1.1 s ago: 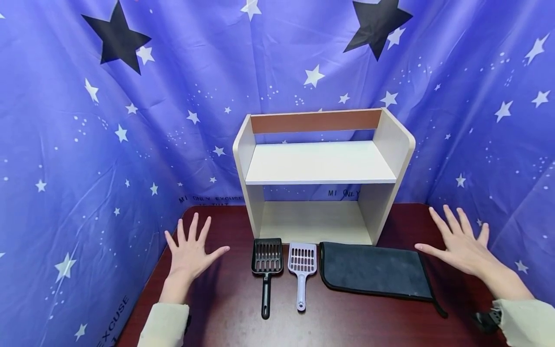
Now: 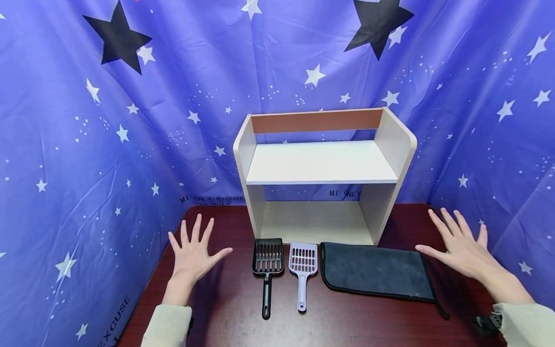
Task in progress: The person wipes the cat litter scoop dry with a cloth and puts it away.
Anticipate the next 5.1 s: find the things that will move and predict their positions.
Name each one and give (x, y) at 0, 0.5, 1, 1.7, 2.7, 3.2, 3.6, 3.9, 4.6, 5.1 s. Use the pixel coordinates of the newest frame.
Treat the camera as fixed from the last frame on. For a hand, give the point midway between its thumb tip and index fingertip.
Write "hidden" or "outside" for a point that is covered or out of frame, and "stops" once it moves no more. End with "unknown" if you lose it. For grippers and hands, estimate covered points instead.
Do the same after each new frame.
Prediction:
right hand: (430, 228) (427, 231) (424, 235) (418, 244) (406, 253) (398, 255) (392, 258) (388, 258) (380, 261) (375, 257)

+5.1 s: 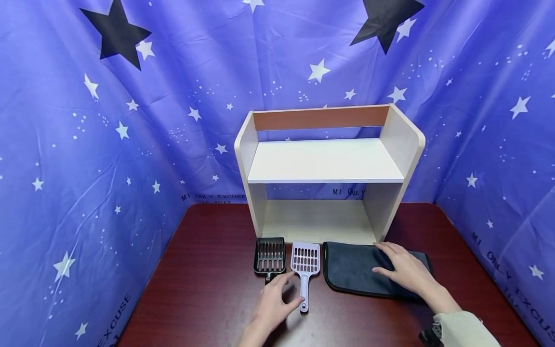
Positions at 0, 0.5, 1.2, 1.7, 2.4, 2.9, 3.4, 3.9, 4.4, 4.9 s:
light purple litter scoop: (305, 270) (305, 270) (304, 269) (302, 266) (291, 261) (288, 260) (286, 253) (285, 245) (297, 249) (303, 260)
dark grey cloth: (379, 271) (379, 271) (378, 269) (377, 269) (373, 277) (362, 272) (353, 256) (347, 265) (342, 271) (336, 266)
left hand: (303, 286) (305, 293) (308, 296) (298, 287) (284, 284) (282, 283) (279, 279) (272, 266) (279, 266) (287, 267)
right hand: (379, 258) (375, 256) (375, 255) (381, 258) (385, 256) (379, 250) (373, 245) (358, 246) (345, 254) (340, 246)

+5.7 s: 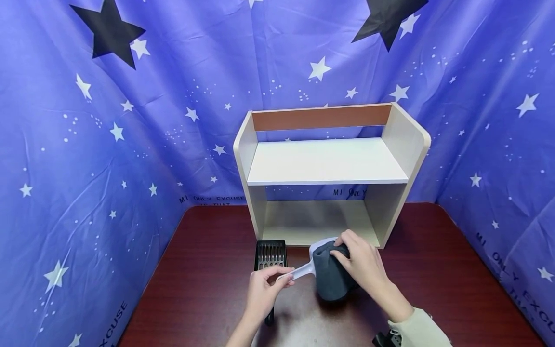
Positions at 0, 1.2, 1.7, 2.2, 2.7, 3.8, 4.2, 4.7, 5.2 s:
dark grey cloth: (335, 273) (339, 272) (344, 266) (350, 264) (346, 267) (334, 274) (335, 275) (338, 274) (341, 273)
left hand: (298, 274) (295, 276) (289, 276) (285, 276) (287, 276) (295, 279) stops
right hand: (339, 251) (347, 247) (355, 244) (360, 241) (353, 244) (340, 252) (342, 251) (347, 251) (351, 250)

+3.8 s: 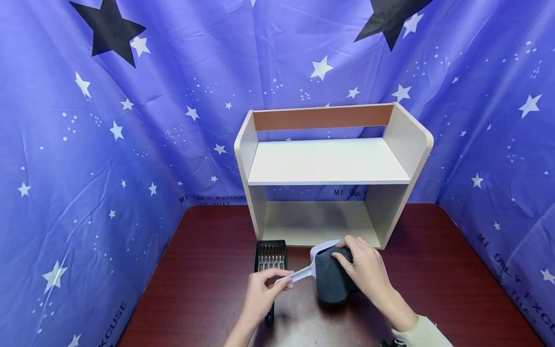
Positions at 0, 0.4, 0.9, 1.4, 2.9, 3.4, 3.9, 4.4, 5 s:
light purple litter scoop: (311, 269) (312, 269) (312, 270) (312, 269) (311, 269) (310, 268) (302, 261) (307, 270) (314, 275)
dark grey cloth: (335, 275) (336, 276) (339, 275) (342, 274) (350, 272) (353, 270) (359, 264) (359, 262) (345, 257)
left hand: (296, 279) (297, 280) (295, 280) (294, 281) (289, 280) (287, 281) (276, 273) (276, 273) (282, 274)
right hand: (341, 253) (344, 252) (349, 251) (352, 251) (363, 249) (365, 248) (374, 244) (370, 244) (350, 248)

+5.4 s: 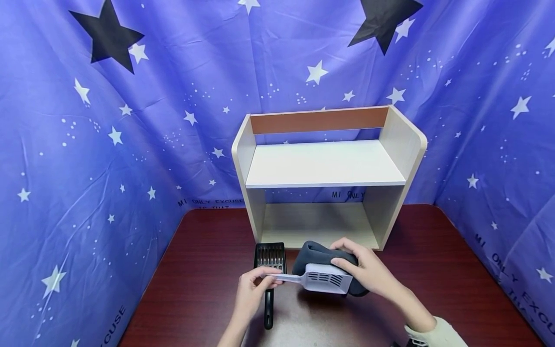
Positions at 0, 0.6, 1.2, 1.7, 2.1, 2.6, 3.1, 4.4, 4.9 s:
light purple litter scoop: (314, 280) (307, 279) (306, 274) (301, 269) (298, 268) (304, 272) (310, 275) (309, 276) (300, 268)
dark grey cloth: (330, 258) (327, 265) (344, 279) (347, 280) (350, 282) (348, 274) (343, 264) (342, 272) (345, 276)
left hand: (282, 275) (277, 273) (273, 270) (270, 267) (268, 267) (272, 272) (277, 272) (276, 271) (269, 267)
right hand: (335, 258) (328, 263) (338, 261) (344, 261) (348, 262) (350, 253) (343, 250) (335, 260) (340, 258)

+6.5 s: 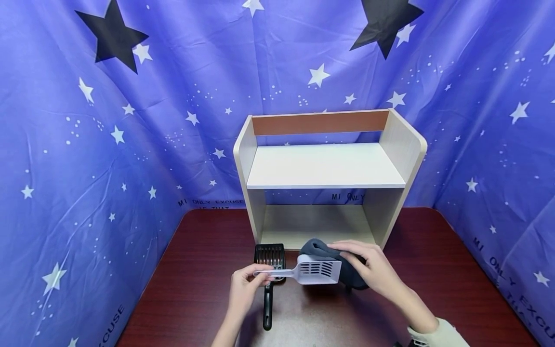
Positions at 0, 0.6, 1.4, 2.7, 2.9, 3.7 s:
light purple litter scoop: (304, 272) (303, 273) (300, 270) (295, 265) stops
dark grey cloth: (343, 263) (317, 255) (328, 261) (340, 269) (340, 270) (341, 274)
left hand: (273, 272) (274, 272) (271, 270) (265, 267) stops
right hand: (340, 252) (329, 261) (336, 261) (343, 258) (345, 257) (347, 254)

